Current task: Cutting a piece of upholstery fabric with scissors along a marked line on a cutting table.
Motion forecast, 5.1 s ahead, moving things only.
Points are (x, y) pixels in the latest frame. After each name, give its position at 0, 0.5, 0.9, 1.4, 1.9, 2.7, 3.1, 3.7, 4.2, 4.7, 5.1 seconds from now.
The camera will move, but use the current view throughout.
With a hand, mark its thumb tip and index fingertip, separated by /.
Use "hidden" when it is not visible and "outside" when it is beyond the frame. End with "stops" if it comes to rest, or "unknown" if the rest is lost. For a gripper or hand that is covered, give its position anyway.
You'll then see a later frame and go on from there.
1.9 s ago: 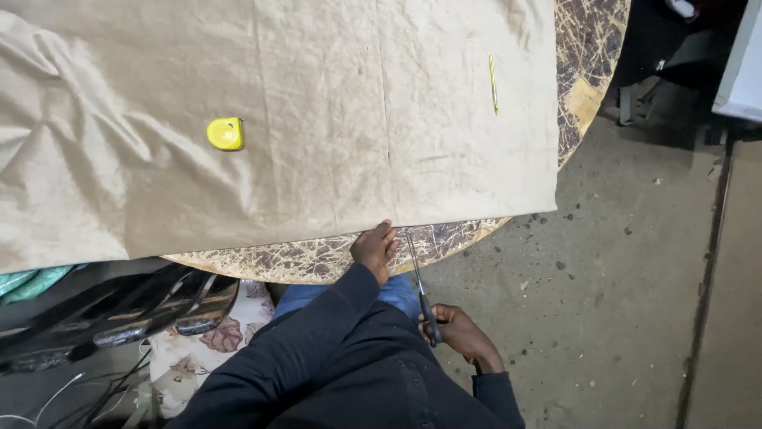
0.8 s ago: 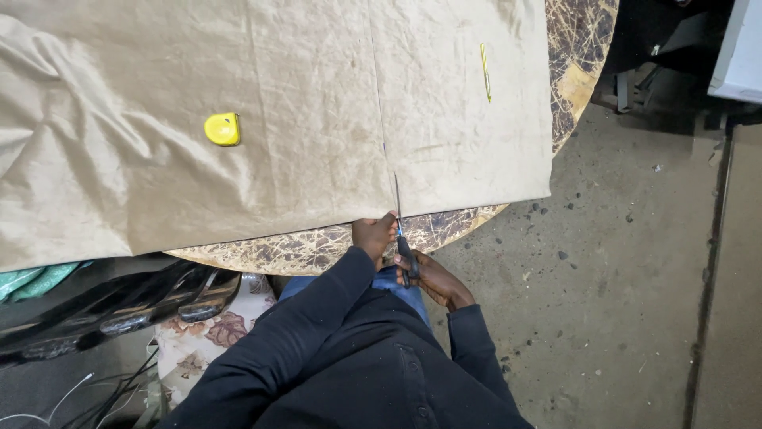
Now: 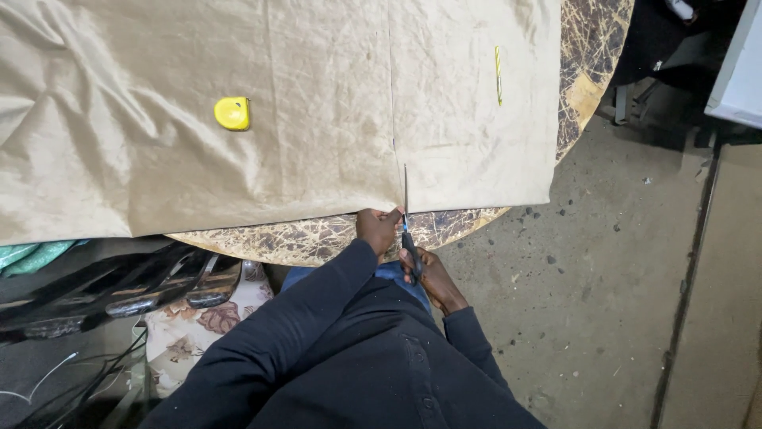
left hand: (399, 208)/(399, 220) (398, 208)/(394, 218) (398, 210)/(395, 220) (395, 210)/(393, 219) (398, 212)/(395, 222) (392, 219)/(393, 229) (392, 218)/(390, 228) (394, 217)/(391, 214) (398, 208)/(399, 210) stops
right hand: (399, 251)/(401, 263) (402, 245)/(396, 255) (398, 239)/(390, 253) (398, 236)/(388, 251) (399, 235)/(390, 248) (397, 234)/(391, 246) (396, 238)/(393, 248) (397, 229)/(390, 246) (403, 246)/(406, 260) (408, 245)/(412, 255) (419, 254)/(425, 264)

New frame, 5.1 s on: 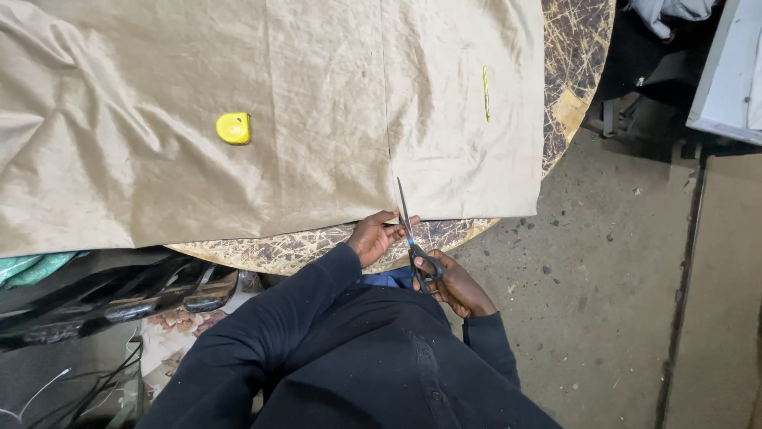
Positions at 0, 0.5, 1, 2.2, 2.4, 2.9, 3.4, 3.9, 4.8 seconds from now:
black-handled scissors: (411, 240) (408, 230) (403, 231) (396, 219) (397, 217) (396, 217) (399, 213) (396, 210) (397, 206)
left hand: (401, 214)/(399, 214) (399, 222)/(394, 214) (394, 225)/(391, 215) (392, 224)/(381, 214) (392, 227)/(382, 218) (382, 241)/(378, 223) (388, 228)/(386, 212) (387, 230)/(379, 215) (388, 224)/(378, 212)
right hand: (416, 259)/(422, 269) (412, 247)/(418, 255) (405, 251)/(407, 268) (397, 237)/(389, 251) (397, 239)/(391, 251) (397, 240)/(394, 249) (400, 232)/(392, 241) (397, 233)/(393, 239) (401, 220)/(386, 230)

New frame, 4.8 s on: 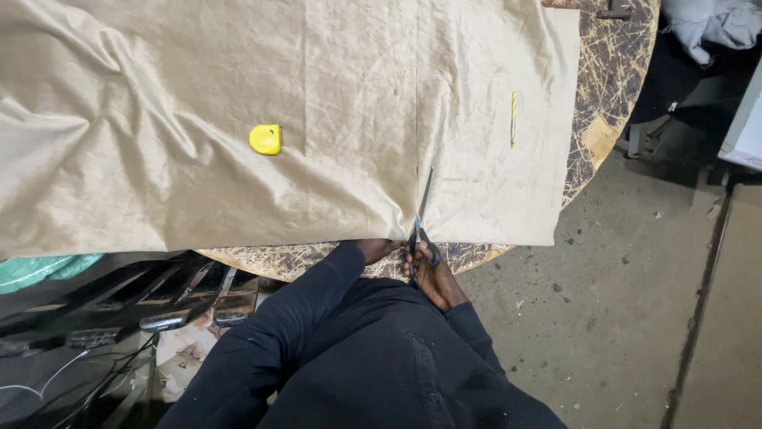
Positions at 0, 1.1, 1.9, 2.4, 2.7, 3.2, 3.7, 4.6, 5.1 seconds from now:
left hand: (407, 241)/(397, 228) (361, 256)/(358, 239) (407, 227)/(403, 213) (408, 234)/(405, 223) (416, 222)/(417, 218) (383, 216)/(407, 221) (393, 230)/(392, 215) (413, 225)/(408, 223) (413, 225)/(394, 218)
right hand: (421, 240)/(404, 248) (423, 230)/(408, 242) (419, 228)/(411, 240) (435, 232)/(416, 249) (431, 241)/(414, 257) (428, 242)/(412, 259) (426, 237)/(409, 257) (423, 232)/(407, 250) (420, 226)/(408, 235)

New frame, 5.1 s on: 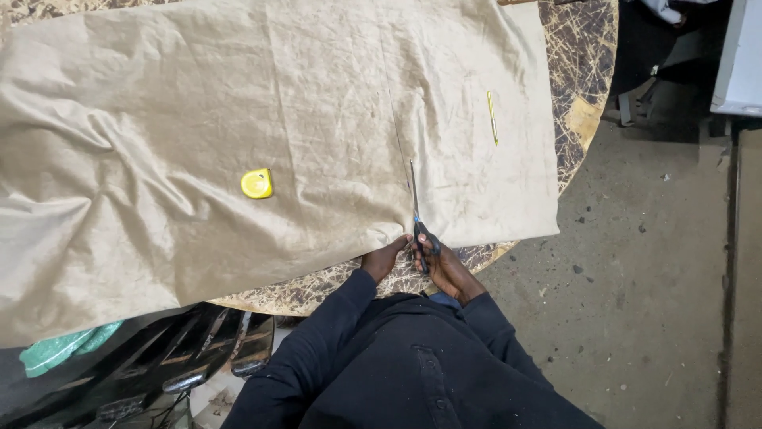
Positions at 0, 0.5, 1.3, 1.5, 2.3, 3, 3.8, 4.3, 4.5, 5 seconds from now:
black-handled scissors: (417, 219) (417, 218) (415, 210) (414, 209) (417, 202) (414, 196) (414, 188) (420, 200) (425, 212) (428, 222)
left hand: (414, 235)/(395, 230) (406, 233)/(400, 233) (408, 240)/(399, 233) (408, 241)/(398, 234) (411, 236)/(397, 225) (409, 238)/(396, 228) (411, 240)/(394, 228) (394, 248)/(392, 254) (394, 265)/(380, 291) (411, 215)/(412, 198)
right hand: (420, 235)/(410, 246) (417, 238)/(413, 246) (415, 229)/(413, 239) (414, 230)/(413, 239) (418, 214)/(410, 228) (416, 214)/(412, 226) (414, 203)/(413, 219) (423, 211)/(410, 232) (430, 224)/(418, 246) (430, 237)/(425, 258)

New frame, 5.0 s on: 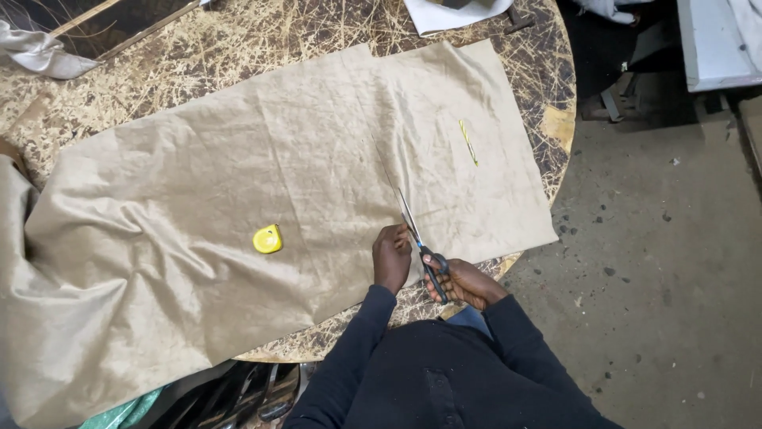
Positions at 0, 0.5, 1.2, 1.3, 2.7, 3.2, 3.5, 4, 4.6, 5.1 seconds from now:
black-handled scissors: (420, 244) (418, 246) (408, 225) (408, 223) (405, 217) stops
left hand: (406, 242)/(405, 227) (413, 238)/(397, 231) (404, 230)/(398, 232) (404, 228)/(398, 230) (398, 233)/(396, 231) (398, 235)/(395, 233) (395, 236)/(392, 233) (401, 231)/(391, 220) (400, 224)/(396, 222) (399, 226)/(399, 217)
right hand: (424, 258)/(425, 279) (421, 260)/(420, 282) (408, 238)/(404, 252) (409, 235)/(403, 249) (410, 232)/(404, 247) (409, 228)/(402, 244) (408, 228)/(401, 245) (405, 235)/(406, 246) (396, 234)/(399, 251) (399, 230)/(398, 243)

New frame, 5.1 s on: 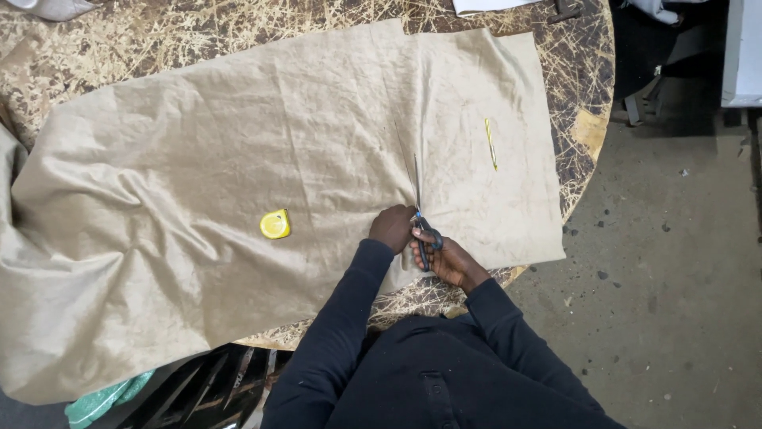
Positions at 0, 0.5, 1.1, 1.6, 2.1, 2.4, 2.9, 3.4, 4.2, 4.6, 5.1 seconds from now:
left hand: (413, 225)/(413, 214) (408, 226)/(414, 220) (406, 227)/(415, 221) (403, 232)/(418, 220) (407, 235)/(412, 228) (409, 237)/(412, 229) (411, 238)/(404, 234) (407, 240)/(406, 234) (407, 244)/(412, 230) (409, 250)/(411, 236) (406, 254)/(409, 239)
right hand: (414, 231)/(410, 244) (414, 228)/(411, 243) (415, 227)/(415, 240) (413, 226)/(414, 239) (413, 217)/(412, 232) (412, 214)/(410, 232) (414, 220)/(413, 232) (412, 222)/(413, 234) (414, 219)/(414, 231) (413, 221)/(414, 232) (409, 223)/(410, 234)

